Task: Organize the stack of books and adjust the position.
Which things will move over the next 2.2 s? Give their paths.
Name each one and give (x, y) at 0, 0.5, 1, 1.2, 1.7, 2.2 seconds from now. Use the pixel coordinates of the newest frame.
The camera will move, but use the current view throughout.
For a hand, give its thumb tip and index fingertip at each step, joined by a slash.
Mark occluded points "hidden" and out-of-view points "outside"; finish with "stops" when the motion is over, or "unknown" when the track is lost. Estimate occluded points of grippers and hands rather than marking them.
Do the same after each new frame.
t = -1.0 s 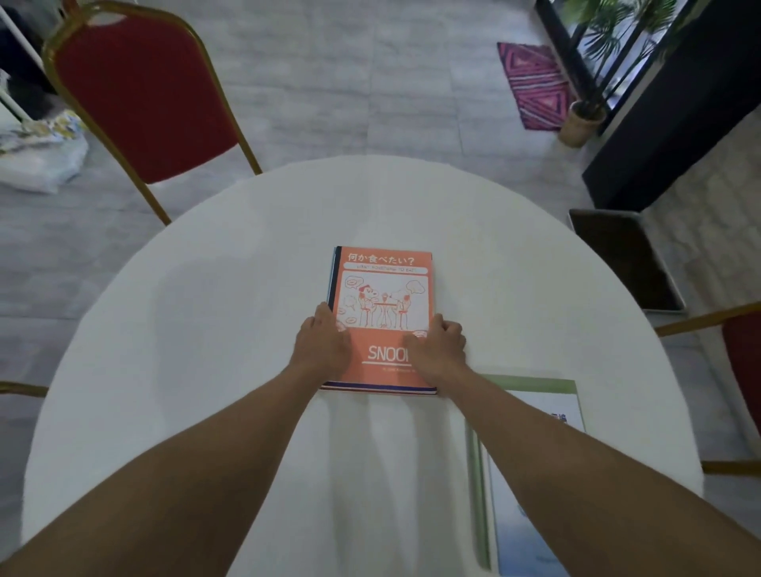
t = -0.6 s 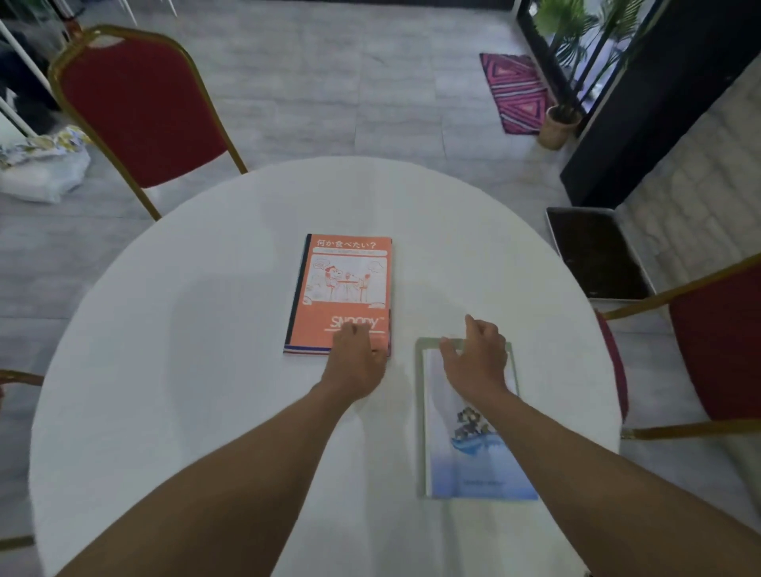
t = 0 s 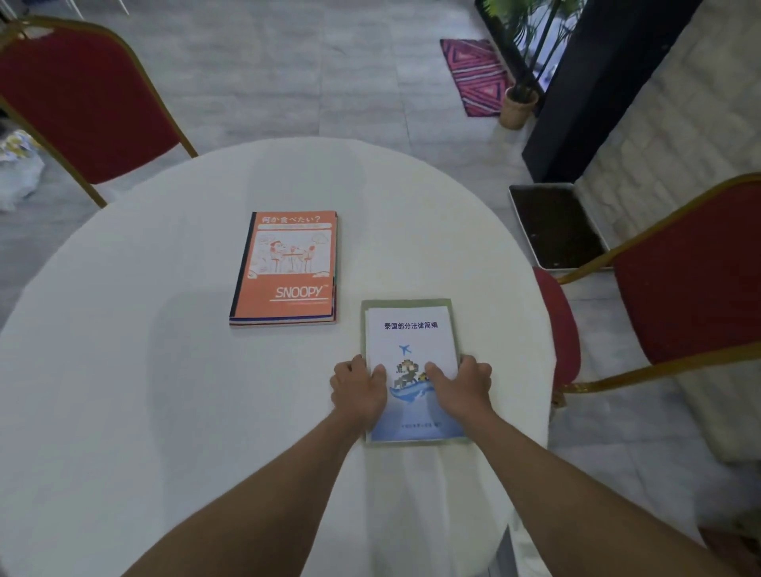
blue-and-white book stacked on a green book: (411, 370) (361, 306) (298, 254) (292, 258) (282, 257) (288, 264)
left hand: (376, 362)/(363, 362) (320, 295)/(318, 295) (260, 243)/(264, 253) (261, 250)/(249, 250) (254, 253)/(246, 242) (260, 259)/(255, 248)
right hand: (428, 363)/(454, 365) (379, 303)/(406, 302) (313, 247)/(338, 250) (309, 255)/(335, 261) (294, 256)/(314, 248) (300, 262)/(326, 255)

